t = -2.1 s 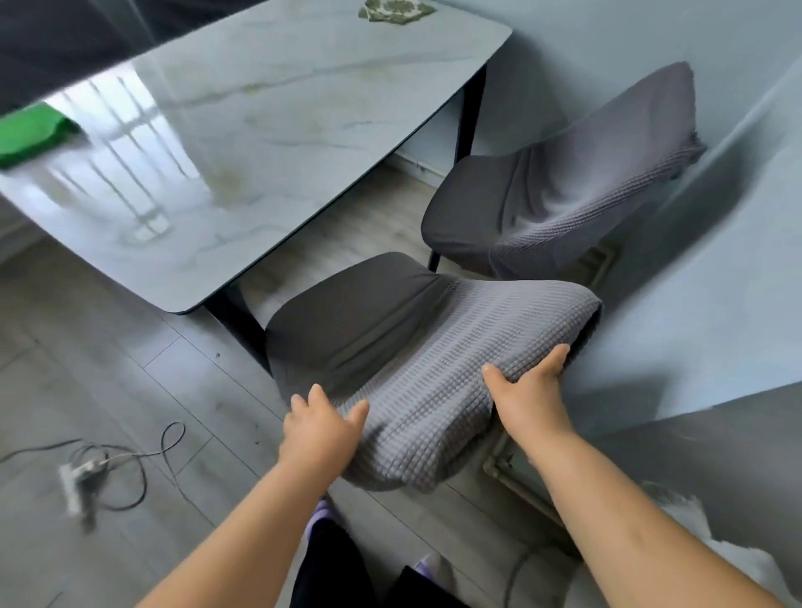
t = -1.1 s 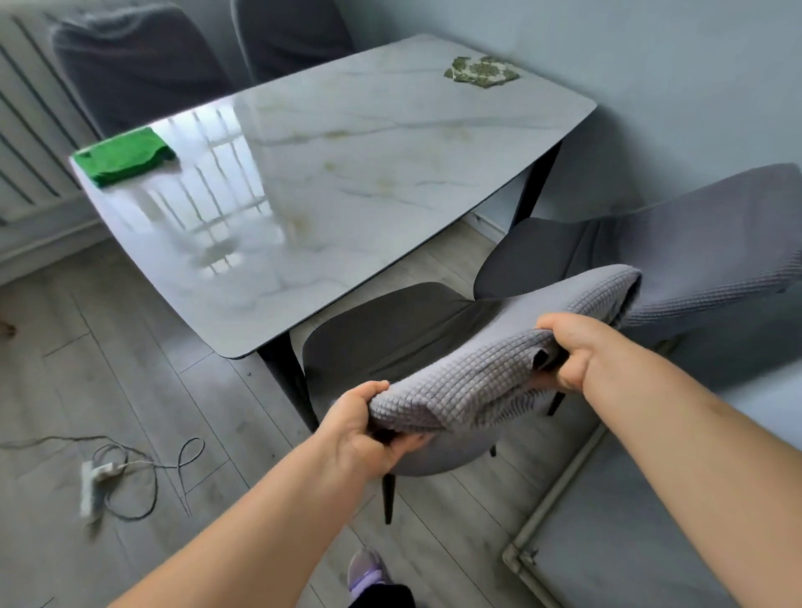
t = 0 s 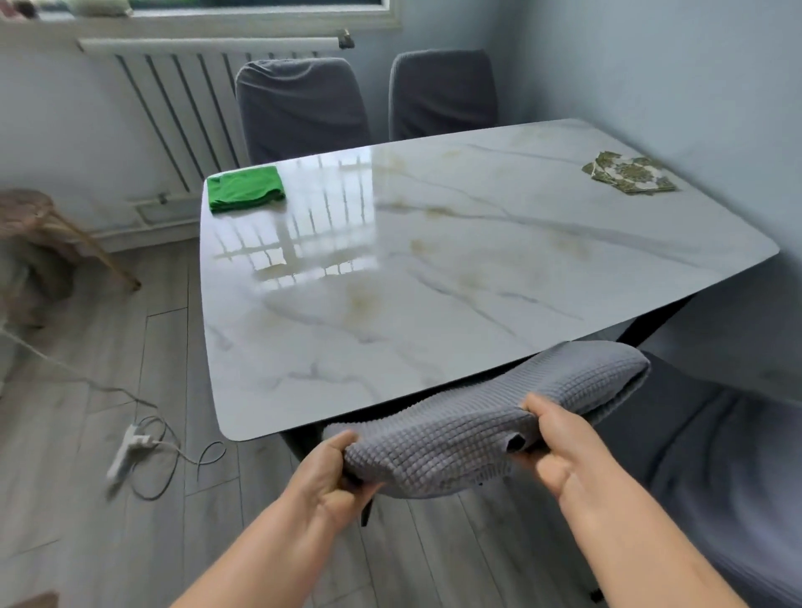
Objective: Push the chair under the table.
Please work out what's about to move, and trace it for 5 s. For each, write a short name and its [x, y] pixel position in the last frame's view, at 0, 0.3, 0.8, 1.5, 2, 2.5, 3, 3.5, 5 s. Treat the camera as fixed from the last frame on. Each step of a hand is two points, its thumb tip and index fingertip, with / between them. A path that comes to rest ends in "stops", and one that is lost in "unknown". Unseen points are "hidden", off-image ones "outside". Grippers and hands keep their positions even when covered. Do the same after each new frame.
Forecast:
grey covered chair: [476, 426] [479, 428] [471, 424] [462, 426] [534, 388] stops
grey covered chair: [714, 470] [714, 470] [714, 470] [714, 470] [714, 470] [714, 470] outside outside [794, 387]
left hand: [374, 436]/[382, 442] [374, 448]/[370, 445] [368, 446]/[363, 443] [356, 440]/[360, 439] [466, 371]/[445, 347] [696, 382]/[670, 362] outside/[772, 417] outside [754, 425]/[772, 452]
right hand: [511, 411]/[510, 410] [503, 418]/[505, 418] [492, 417]/[495, 416] [480, 413]/[477, 421] [587, 401]/[585, 418] outside outside outside outside

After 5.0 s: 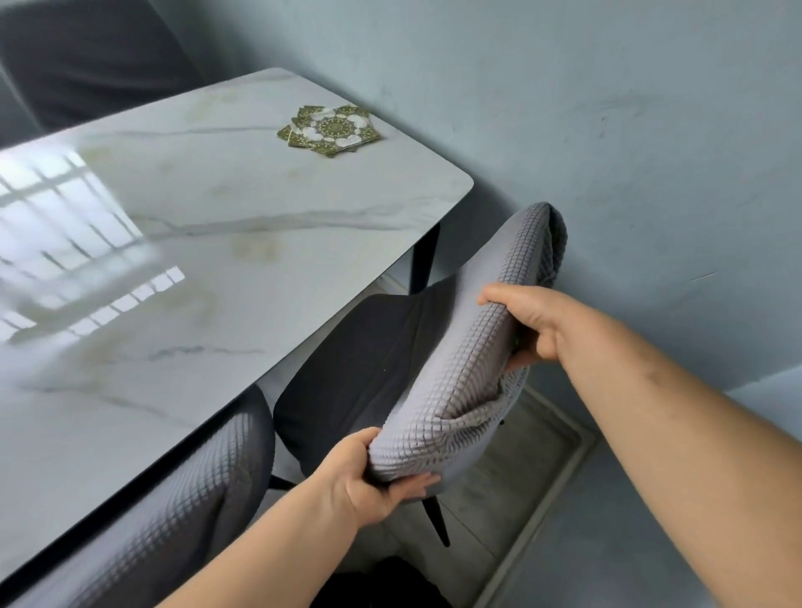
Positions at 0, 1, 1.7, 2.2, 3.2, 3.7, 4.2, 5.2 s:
grey covered chair: [445, 370] [425, 315] [417, 319] [435, 337] [413, 294] stops
left hand: [404, 440]/[427, 460] [336, 376]/[346, 375] [325, 378]/[338, 377] [367, 395]/[375, 396] [334, 347]/[343, 348] [326, 347]/[330, 360] [220, 368]/[218, 385] outside
right hand: [466, 303]/[484, 315] [449, 281]/[448, 285] [436, 294]/[436, 297] [458, 323]/[459, 328] [419, 285]/[421, 283] [409, 263]/[419, 279] [328, 306]/[363, 259] outside

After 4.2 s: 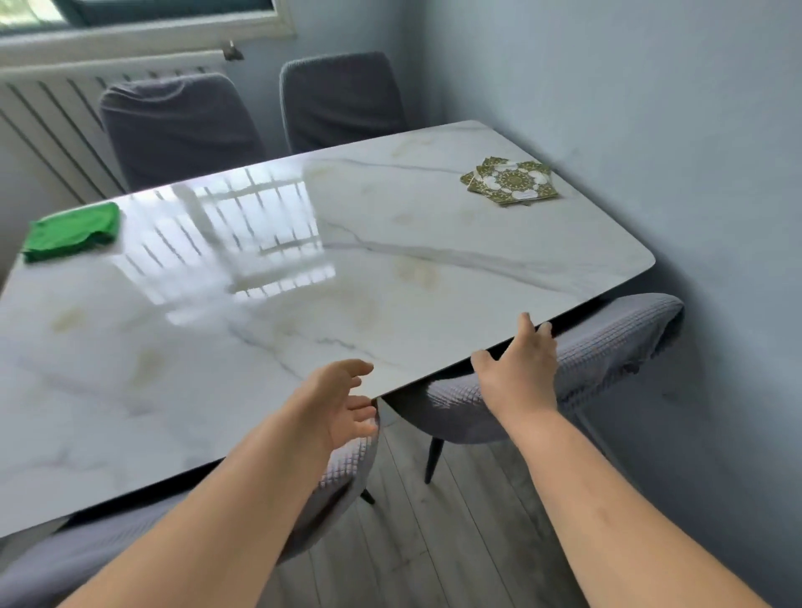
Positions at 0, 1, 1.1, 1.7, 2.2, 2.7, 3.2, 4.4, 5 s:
grey covered chair: [182, 129] [182, 129] [182, 129] [182, 129] [182, 129] [182, 129] [182, 129] [188, 162] [204, 178]
left hand: [377, 373]/[366, 384] outside outside outside outside outside/[15, 121] [82, 79]/[87, 83] [141, 102]/[150, 112] [128, 73]/[150, 100]
right hand: [482, 350]/[527, 315] [37, 376]/[69, 344] [2, 374]/[34, 344] outside [1, 213]/[34, 204] [52, 147]/[73, 143] [89, 110]/[102, 108] [118, 131]/[122, 147] [117, 151]/[126, 151]

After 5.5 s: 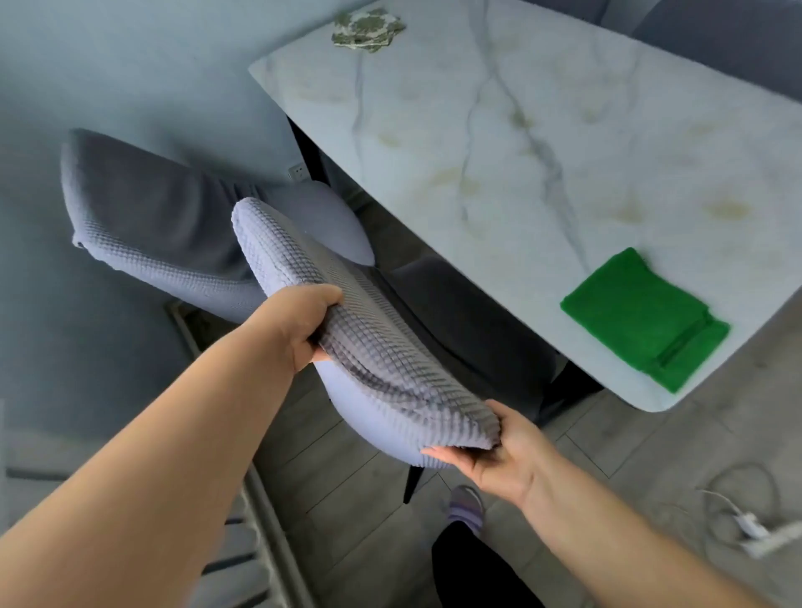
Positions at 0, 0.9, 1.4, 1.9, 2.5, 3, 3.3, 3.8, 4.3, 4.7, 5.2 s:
grey covered chair: [376, 345] [414, 297] [412, 307] [409, 311] [313, 177] stops
grey covered chair: [188, 226] [188, 226] [188, 226] [188, 226] [188, 226] [188, 226] [181, 220] [195, 207] [229, 166] [241, 166] [251, 151]
left hand: [343, 306]/[344, 304] [405, 276]/[406, 269] [405, 287]/[406, 286] [404, 284]/[402, 296] [269, 206]/[257, 225] [104, 171]/[60, 178] [109, 186]/[103, 205] [123, 179]/[125, 187] [190, 88]/[187, 123] [192, 101]/[194, 104] [205, 83]/[203, 82]
right hand: [466, 407]/[438, 413] [517, 354]/[501, 358] [506, 366]/[510, 369] [491, 336]/[499, 353] [348, 220]/[351, 227] [151, 183]/[190, 213] [153, 205]/[187, 229] [206, 233]/[238, 258] [251, 185]/[244, 197] [258, 173]/[246, 183] [276, 161]/[272, 165]

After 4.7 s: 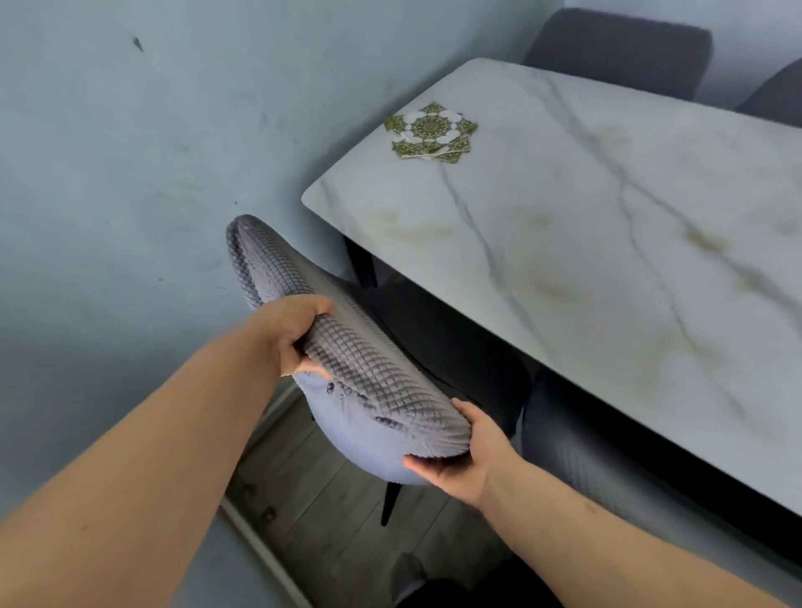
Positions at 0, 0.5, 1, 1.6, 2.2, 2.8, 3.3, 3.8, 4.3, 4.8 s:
grey covered chair: [639, 483] [639, 483] [639, 483] [639, 483] [639, 483] [639, 483] outside outside outside [777, 606]
grey covered chair: [370, 364] [376, 337] [388, 324] [387, 326] [397, 323] [399, 325] [394, 328] [395, 329] [389, 330] [385, 327]
left hand: [337, 324]/[334, 323] [348, 291]/[348, 291] [378, 302]/[375, 295] [392, 316]/[391, 312] [415, 312]/[409, 323] [404, 331]/[415, 330] [405, 320]/[411, 327] [407, 322]/[400, 297] [404, 344]/[415, 335] [406, 351]/[412, 337]
right hand: [442, 402]/[419, 414] [462, 377]/[448, 378] [483, 364]/[471, 368] [487, 362]/[486, 361] [567, 370]/[569, 375] [592, 495]/[604, 470] [595, 492]/[588, 434] [588, 513]/[604, 437] [589, 507]/[592, 443] [588, 504]/[592, 439]

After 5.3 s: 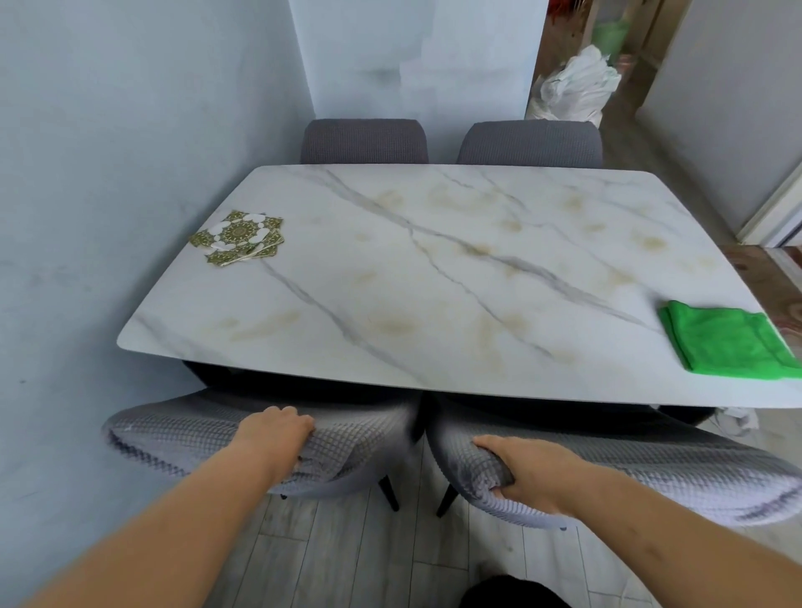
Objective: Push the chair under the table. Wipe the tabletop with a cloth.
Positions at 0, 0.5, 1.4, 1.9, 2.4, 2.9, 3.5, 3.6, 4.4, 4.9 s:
folded green cloth: [731, 341] [731, 341] [712, 320] [491, 274] [306, 271] [315, 271] [291, 256] [289, 254] [297, 257] [261, 219]
stack of green patterned mats: [238, 237] [238, 237] [238, 237] [238, 237] [238, 237] [238, 237] [239, 236] [240, 237] [217, 210] [163, 188]
left hand: [295, 451]/[304, 429] [387, 393]/[401, 365] [482, 346]/[488, 323] [393, 343]/[397, 318] [259, 315]/[263, 297] [228, 292]/[225, 276] [217, 235]/[215, 242] [220, 234]/[218, 240] [193, 214]/[186, 210] [137, 178]/[137, 177]
right hand: [489, 488]/[471, 431] [547, 374]/[554, 349] [632, 332]/[667, 324] [447, 306]/[463, 284] [286, 311]/[295, 310] [299, 276]/[336, 262] [278, 267]/[311, 251] [278, 266]/[310, 250] [281, 276]/[307, 267] [246, 226]/[269, 212]

